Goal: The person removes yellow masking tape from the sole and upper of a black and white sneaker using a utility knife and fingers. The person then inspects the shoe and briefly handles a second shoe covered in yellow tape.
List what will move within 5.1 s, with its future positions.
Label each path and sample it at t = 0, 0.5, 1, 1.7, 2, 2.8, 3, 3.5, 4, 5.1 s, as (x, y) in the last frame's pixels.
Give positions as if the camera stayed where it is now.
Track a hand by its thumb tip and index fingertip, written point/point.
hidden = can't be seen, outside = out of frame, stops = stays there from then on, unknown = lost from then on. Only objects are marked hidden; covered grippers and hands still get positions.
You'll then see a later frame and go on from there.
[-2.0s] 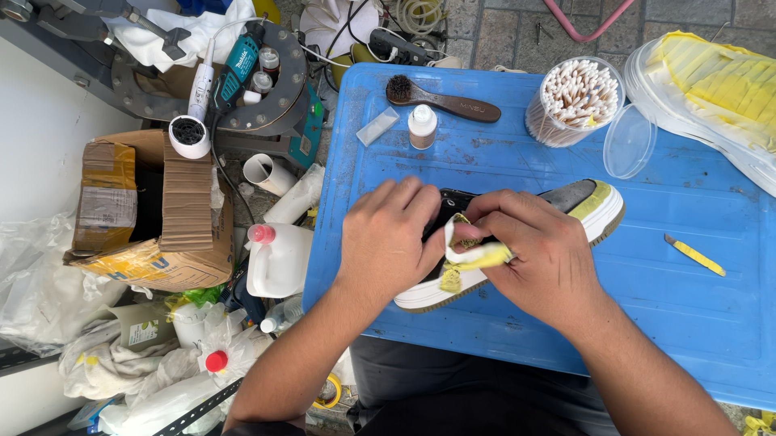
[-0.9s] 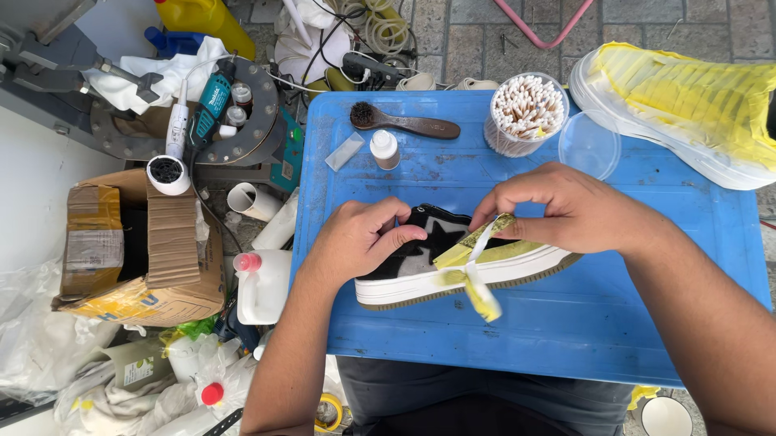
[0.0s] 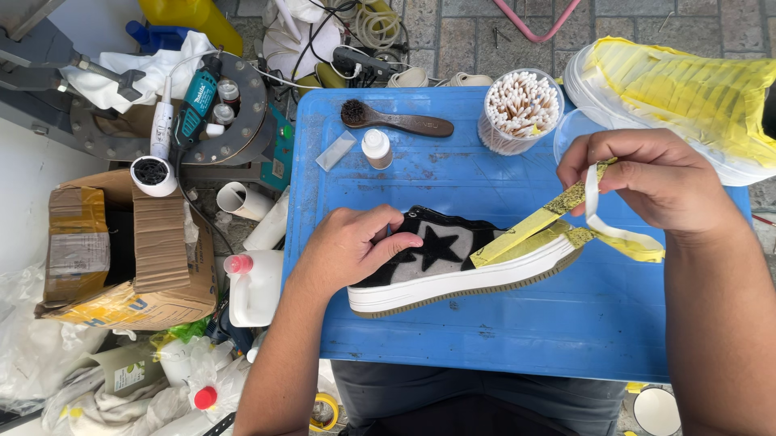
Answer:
black, grey and white sneaker: (461, 258) (465, 261) (462, 261) (457, 264) (455, 263) (458, 267) (459, 264) (465, 267) (466, 274) (419, 286)
strip of yellow masking tape: (575, 212) (588, 211) (616, 222) (635, 245) (638, 243) (653, 257) (662, 268) (582, 266) (582, 274) (521, 315)
left hand: (418, 245)/(398, 231) (419, 244)/(399, 234) (418, 263)/(390, 235) (414, 277)/(384, 242) (411, 280)/(385, 241) (411, 281)/(387, 241) (417, 267)/(389, 226) (422, 265)/(436, 224) (421, 275)/(437, 243) (418, 289)/(390, 252)
right hand: (600, 174)/(594, 191) (630, 170)/(623, 182) (664, 185)/(652, 205) (689, 197)/(675, 226) (694, 198)/(683, 226) (679, 221)/(676, 224) (670, 258)/(628, 240) (555, 280)/(564, 275) (573, 276)/(573, 279) (520, 293)/(501, 295)

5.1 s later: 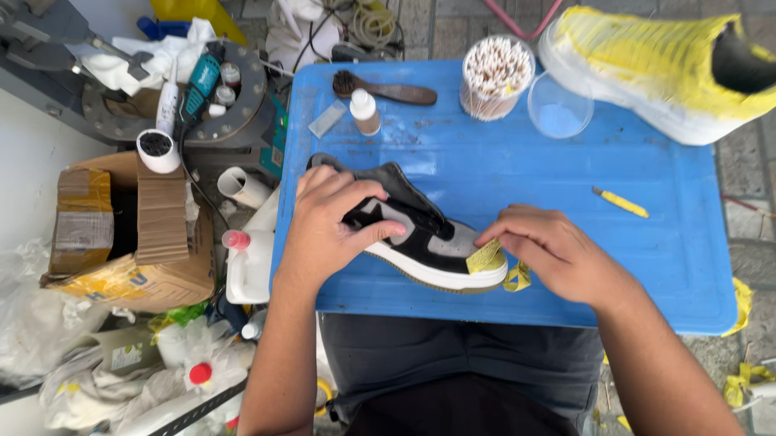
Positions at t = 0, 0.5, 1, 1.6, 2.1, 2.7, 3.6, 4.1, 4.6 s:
black, grey and white sneaker: (406, 231) (399, 229) (399, 231) (399, 235) (400, 239) (394, 252) (389, 236) stops
strip of yellow masking tape: (503, 260) (493, 243) (513, 246) (524, 243) (534, 243) (521, 253) (476, 233) (483, 216) (489, 212)
left hand: (405, 234)/(379, 198) (390, 233)/(364, 204) (392, 236)/(366, 208) (393, 244)/(367, 215) (393, 252)/(369, 222) (381, 275)/(359, 240) (487, 301)/(475, 274) (487, 273)/(469, 270) (498, 262)/(473, 258)
right hand: (502, 239)/(485, 243) (482, 248)/(506, 245) (493, 240)/(507, 245) (511, 237)/(516, 245) (523, 237)/(549, 236) (510, 255)/(492, 251) (464, 229)/(461, 220) (461, 221)/(462, 211) (469, 210)/(470, 202)

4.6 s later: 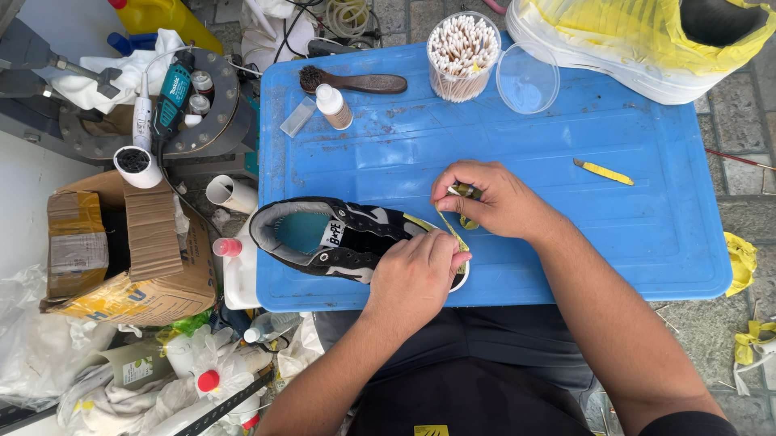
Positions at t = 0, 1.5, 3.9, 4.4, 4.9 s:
black, grey and white sneaker: (358, 243) (317, 253) (367, 201) (461, 174) (482, 228)
strip of yellow masking tape: (458, 206) (403, 255) hidden hidden hidden
left hand: (471, 256)/(446, 255) (359, 269)/(347, 243) (348, 189)/(320, 188) (409, 151)/(394, 156) (402, 212)/(408, 193)
right hand: (438, 206)/(438, 198) (402, 267)/(400, 271) unknown

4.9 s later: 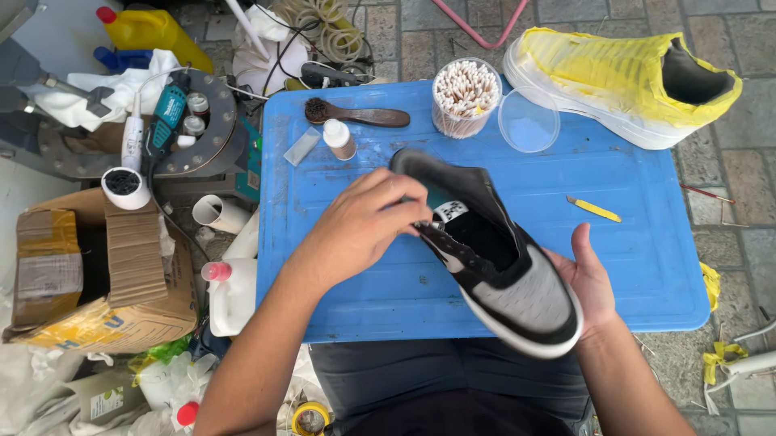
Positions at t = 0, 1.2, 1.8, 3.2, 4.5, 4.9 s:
black, grey and white sneaker: (487, 254) (435, 199) (459, 182) (487, 215) (460, 197) (466, 195)
left hand: (411, 237)/(418, 220) (330, 273)/(309, 229) (382, 230)/(374, 207) (342, 245)/(348, 240) (427, 202)/(419, 173) (432, 208)/(422, 170)
right hand: (588, 223)/(506, 236) (493, 201)/(515, 191) (519, 177)/(541, 179) (549, 234)/(542, 214) (540, 237)/(529, 207) (501, 230)/(507, 212)

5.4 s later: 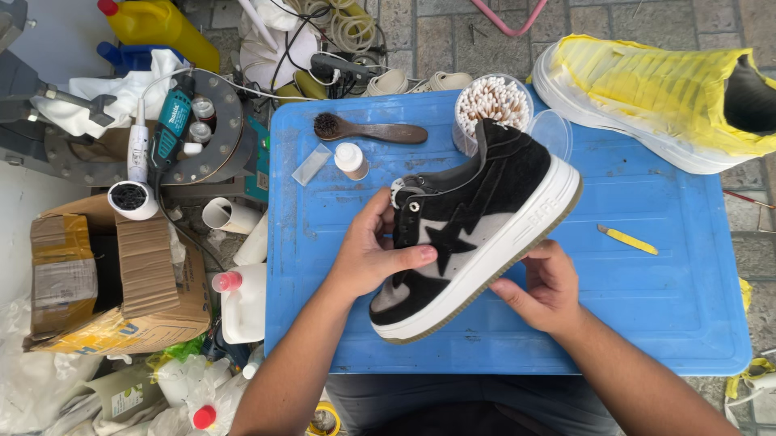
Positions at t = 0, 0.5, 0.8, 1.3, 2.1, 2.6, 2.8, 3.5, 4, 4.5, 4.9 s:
black, grey and white sneaker: (475, 228) (470, 234) (469, 236) (462, 231) (453, 232) (457, 235) (459, 235) (452, 241) (456, 252) (445, 262) (445, 262)
left hand: (433, 255)/(423, 200) (430, 259)/(420, 200) (426, 260)/(418, 199) (424, 256)/(410, 207) (425, 257)/(403, 214) (426, 257)/(405, 214) (428, 257)/(405, 216) (421, 261)/(403, 217) (421, 281)/(399, 217) (395, 283)/(387, 221) (400, 281)/(391, 227)
right hand: (498, 287)/(511, 255) (499, 292)/(512, 259) (498, 292)/(510, 264) (489, 285)/(511, 269) (472, 289)/(457, 278) (491, 264)/(486, 246) (470, 298)/(450, 294) (486, 282)/(484, 264) (569, 273)/(545, 194) (531, 268)/(535, 219) (520, 260)/(532, 217)

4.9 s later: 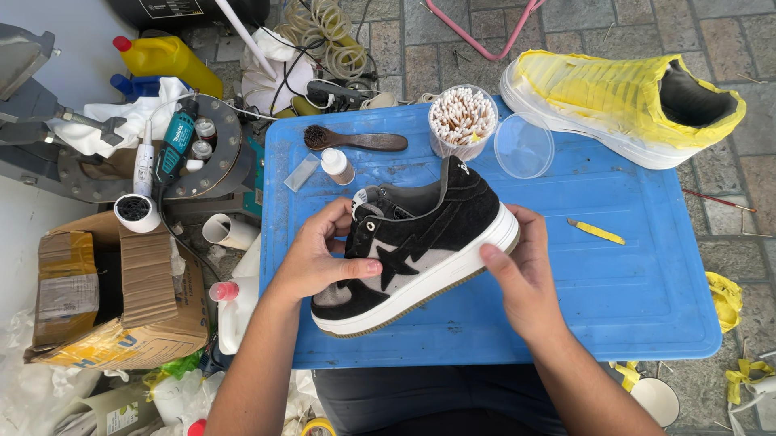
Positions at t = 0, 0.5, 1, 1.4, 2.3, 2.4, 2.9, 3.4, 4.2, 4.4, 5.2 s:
black, grey and white sneaker: (420, 249) (432, 238) (440, 224) (438, 243) (443, 272) (424, 316) (422, 299) (430, 261) (401, 242) (405, 243) (411, 242)
left hand: (380, 270)/(372, 224) (401, 258)/(384, 220) (412, 243)/(388, 212) (425, 257)/(388, 216) (384, 328)/(388, 223) (356, 342)/(393, 272) (348, 296)/(385, 294) (367, 304)/(379, 239) (362, 273)/(372, 220) (361, 282)/(350, 225) (387, 272)/(365, 251)
right hand: (488, 246)/(499, 208) (418, 300)/(527, 217) (444, 290)/(511, 227) (540, 245)/(492, 208) (562, 254)/(492, 229) (522, 259)/(452, 268) (482, 291)/(425, 284) (469, 286)/(414, 259) (555, 223)/(488, 218) (552, 227)/(494, 214) (543, 247)/(492, 202)

